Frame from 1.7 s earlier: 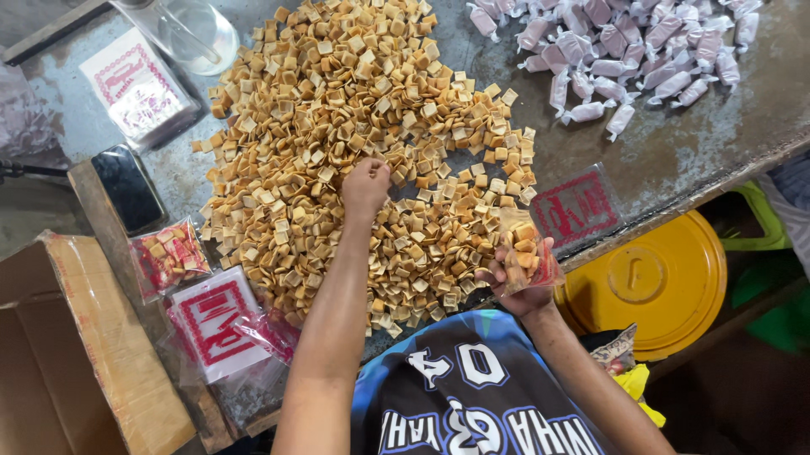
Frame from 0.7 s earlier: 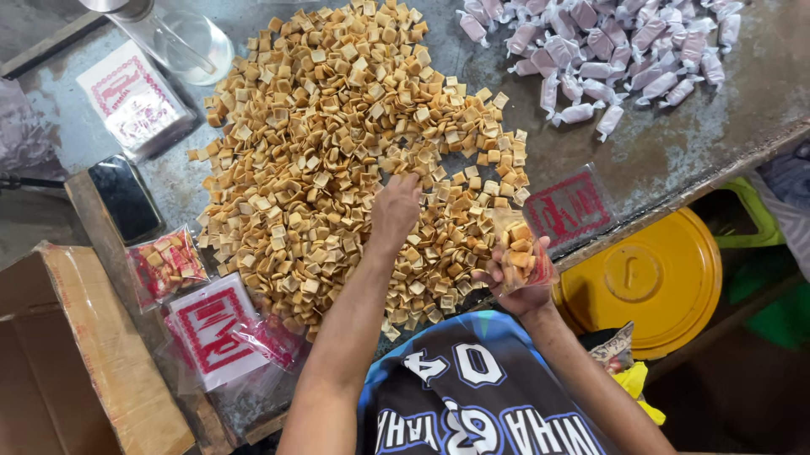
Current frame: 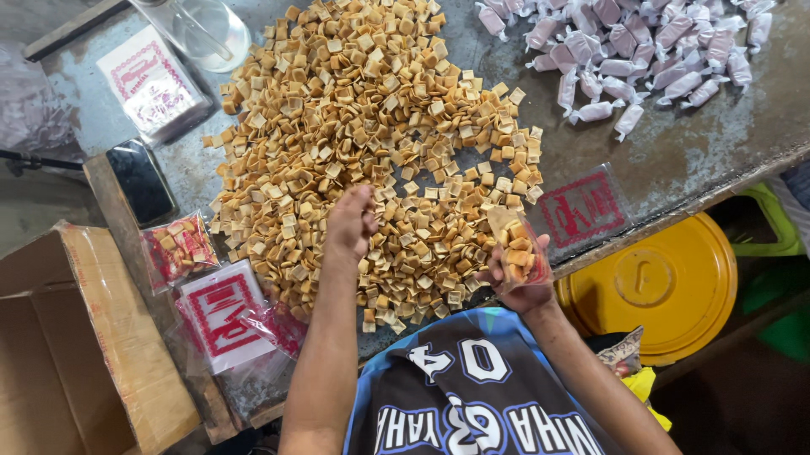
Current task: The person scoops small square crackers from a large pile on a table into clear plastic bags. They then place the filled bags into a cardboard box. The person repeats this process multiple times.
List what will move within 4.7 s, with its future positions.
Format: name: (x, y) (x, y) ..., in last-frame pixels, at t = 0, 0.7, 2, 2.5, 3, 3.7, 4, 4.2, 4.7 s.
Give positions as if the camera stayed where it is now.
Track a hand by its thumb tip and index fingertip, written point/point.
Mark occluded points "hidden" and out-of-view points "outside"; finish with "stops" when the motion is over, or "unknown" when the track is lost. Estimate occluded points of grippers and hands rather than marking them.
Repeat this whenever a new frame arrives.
clear red-printed bag of crackers: (518, 250) (514, 249) (455, 230) (420, 238) (403, 259) (419, 267) (420, 271) (412, 278) (375, 304)
handful of square crackers: (368, 206) (371, 219) (415, 221) hidden hidden hidden hidden hidden hidden
left hand: (361, 188)/(369, 188) (382, 217)/(382, 215) (411, 218)/(419, 198) (378, 212)/(407, 207) (380, 242)/(386, 237) (391, 258)/(401, 272) (393, 266)/(399, 279) (392, 270)/(373, 262) (359, 292)/(364, 291)
right hand: (545, 240)/(503, 247) (543, 237)/(500, 243) (481, 229)/(449, 217) (482, 234)/(458, 196) (423, 227)/(418, 243) (439, 253)/(436, 252) (441, 269)/(438, 252) (435, 269)/(435, 262) (374, 291)/(377, 284)

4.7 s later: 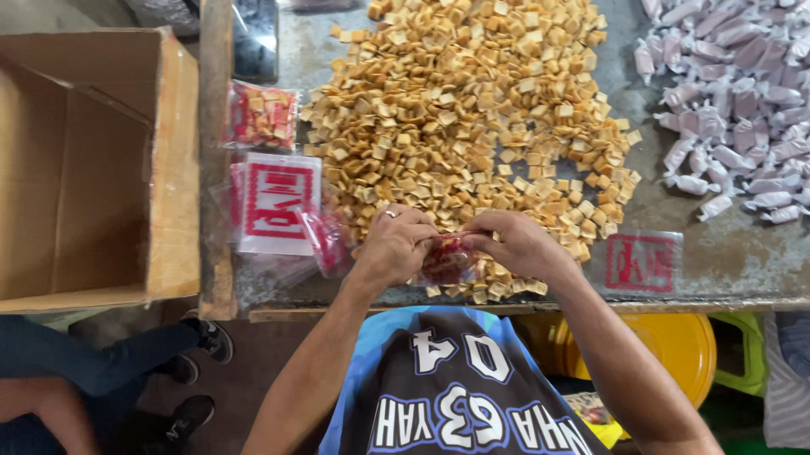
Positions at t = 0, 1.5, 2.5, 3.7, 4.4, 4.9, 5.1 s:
clear red-printed bag of crackers: (448, 257) (108, 233) (118, 244) (113, 242) (116, 238) (118, 235) (114, 231)
left hand: (435, 239)/(438, 241) (139, 226)/(139, 230) (157, 244)/(149, 247) (163, 244)/(162, 246) (124, 238)/(139, 234) (145, 233)/(148, 242) (153, 240)/(155, 240)
right hand: (460, 243)/(464, 239) (373, 242)/(387, 247) (367, 251)/(377, 255) (376, 259)/(384, 263) stops

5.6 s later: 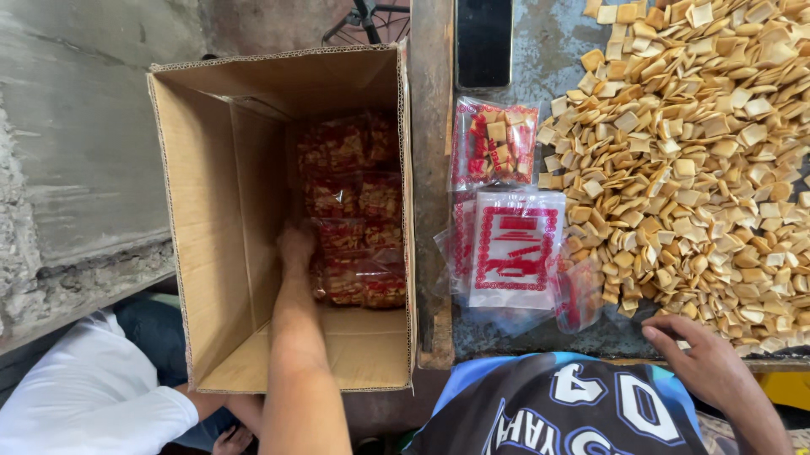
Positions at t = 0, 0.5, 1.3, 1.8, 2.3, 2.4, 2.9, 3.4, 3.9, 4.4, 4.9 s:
clear red-printed bag of crackers: (306, 277) (306, 277) (306, 277) (311, 284) (315, 290) (317, 290) (306, 276) stops
clear red-printed bag of crackers: (343, 283) (343, 283) (343, 283) (343, 283) (343, 283) (343, 283) (343, 283) (343, 283) (338, 285) (349, 282) (569, 365)
left hand: (305, 217)/(293, 226) (313, 215)/(306, 227) (337, 139)/(324, 130) (301, 188)/(288, 182) (325, 279)/(317, 277) (325, 270)/(325, 267) (347, 264)/(330, 253) (343, 262)/(333, 244) (352, 277)/(354, 275) (331, 267)/(331, 284) (587, 307)/(590, 295)
right hand: (648, 331)/(642, 328) (652, 329)/(648, 328) (670, 336)/(664, 340) (668, 335)/(664, 332) (654, 333)/(649, 330) (654, 338)/(648, 334) (645, 337)/(636, 333) (646, 339)/(640, 333) (646, 341)/(640, 337) (611, 337)/(596, 318) (580, 333)/(576, 332)

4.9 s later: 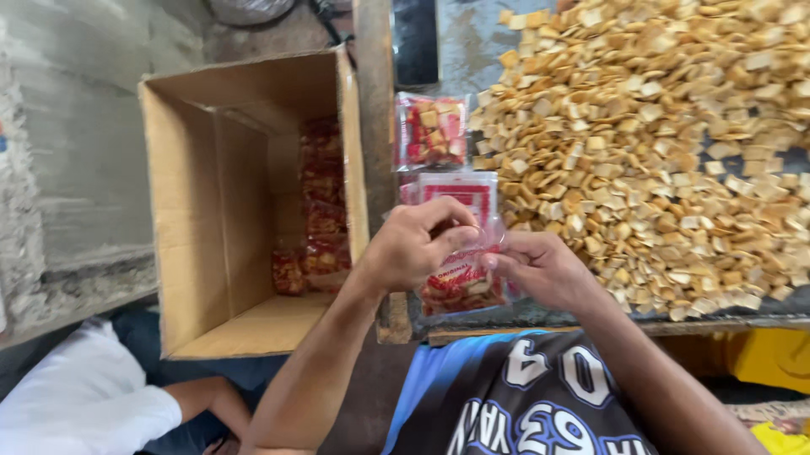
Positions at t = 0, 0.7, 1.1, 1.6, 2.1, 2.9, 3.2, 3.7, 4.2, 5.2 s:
clear red-printed bag of crackers: (462, 278) (524, 283) (556, 292) (404, 255) (287, 235) (296, 231) (297, 235) (293, 236) (293, 230) (288, 235)
clear red-printed bag of crackers: (346, 271) (346, 271) (346, 271) (346, 271) (346, 271) (346, 271) (346, 271) (346, 271) (346, 271) (370, 204)
left hand: (478, 232)/(481, 223) (491, 264)/(487, 287) (550, 319)/(549, 285) (396, 236)/(403, 255) (282, 203)/(275, 202) (291, 223)/(287, 205) (290, 224)/(293, 225) (306, 209)/(286, 210) (306, 241)/(301, 220) (356, 242)/(390, 235)
right hand: (483, 262)/(481, 263) (558, 283)/(551, 274) (557, 307)/(556, 299) (547, 284)/(541, 277) (554, 275)/(551, 277) (557, 277)/(554, 281) (558, 279)/(556, 282) (556, 277)/(554, 281) (553, 283)/(552, 285) (488, 293)/(486, 230)

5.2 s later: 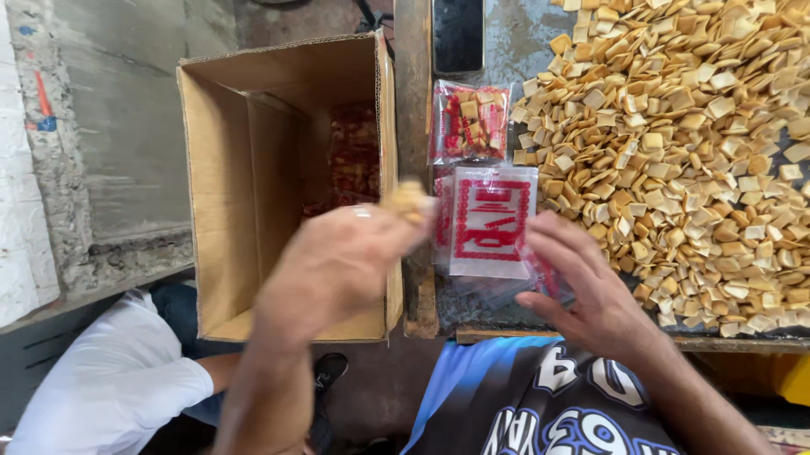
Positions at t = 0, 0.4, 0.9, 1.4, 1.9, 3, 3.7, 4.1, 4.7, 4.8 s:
clear red-printed bag of crackers: (408, 205) (551, 275) (553, 266) (547, 279) (525, 300) (321, 191) (315, 188) stops
clear red-printed bag of crackers: hidden (353, 253) (353, 253) (353, 253) (353, 253) (353, 253) (357, 237) (343, 187) (564, 268) (566, 267)
left hand: (390, 242)/(424, 235) (549, 276)/(554, 249) (513, 259)/(517, 265) (539, 294)/(513, 262) (516, 304)/(509, 295) (322, 185)/(311, 166) (364, 245)/(363, 228) (333, 226)/(332, 214) (554, 284)/(545, 225) (556, 289)/(552, 229)
right hand: (525, 301)/(527, 236) (586, 275)/(585, 262) (598, 269)/(619, 249) (576, 288)/(575, 280) (543, 293)/(532, 280) (570, 268)/(569, 260) (569, 297)/(562, 287) (538, 289)/(534, 266) (583, 279)/(591, 243) (591, 267)/(590, 254)

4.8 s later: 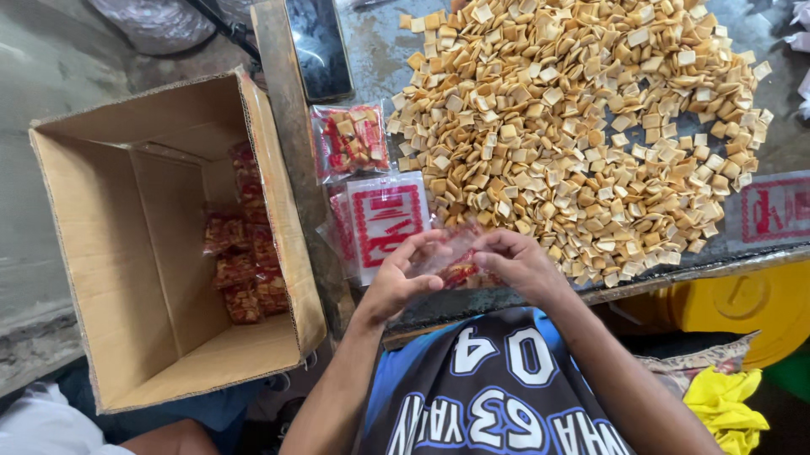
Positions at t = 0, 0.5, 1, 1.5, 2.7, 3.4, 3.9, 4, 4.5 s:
clear red-printed bag of crackers: (458, 263) (478, 265) (482, 300) (494, 309) (222, 207) stops
left hand: (447, 284)/(438, 231) (471, 253)/(470, 252) (458, 291)/(459, 306) (494, 324)/(492, 298) (225, 198)/(220, 194) (252, 233)/(233, 212) (260, 285)/(275, 256) (260, 288)/(275, 261) (267, 257)/(262, 272)
right hand: (474, 258)/(472, 247) (501, 262)/(496, 248) (509, 288)/(502, 277) (507, 310)/(499, 305) (475, 271)/(472, 266) (463, 277)/(463, 270) (477, 288)/(475, 281) stops

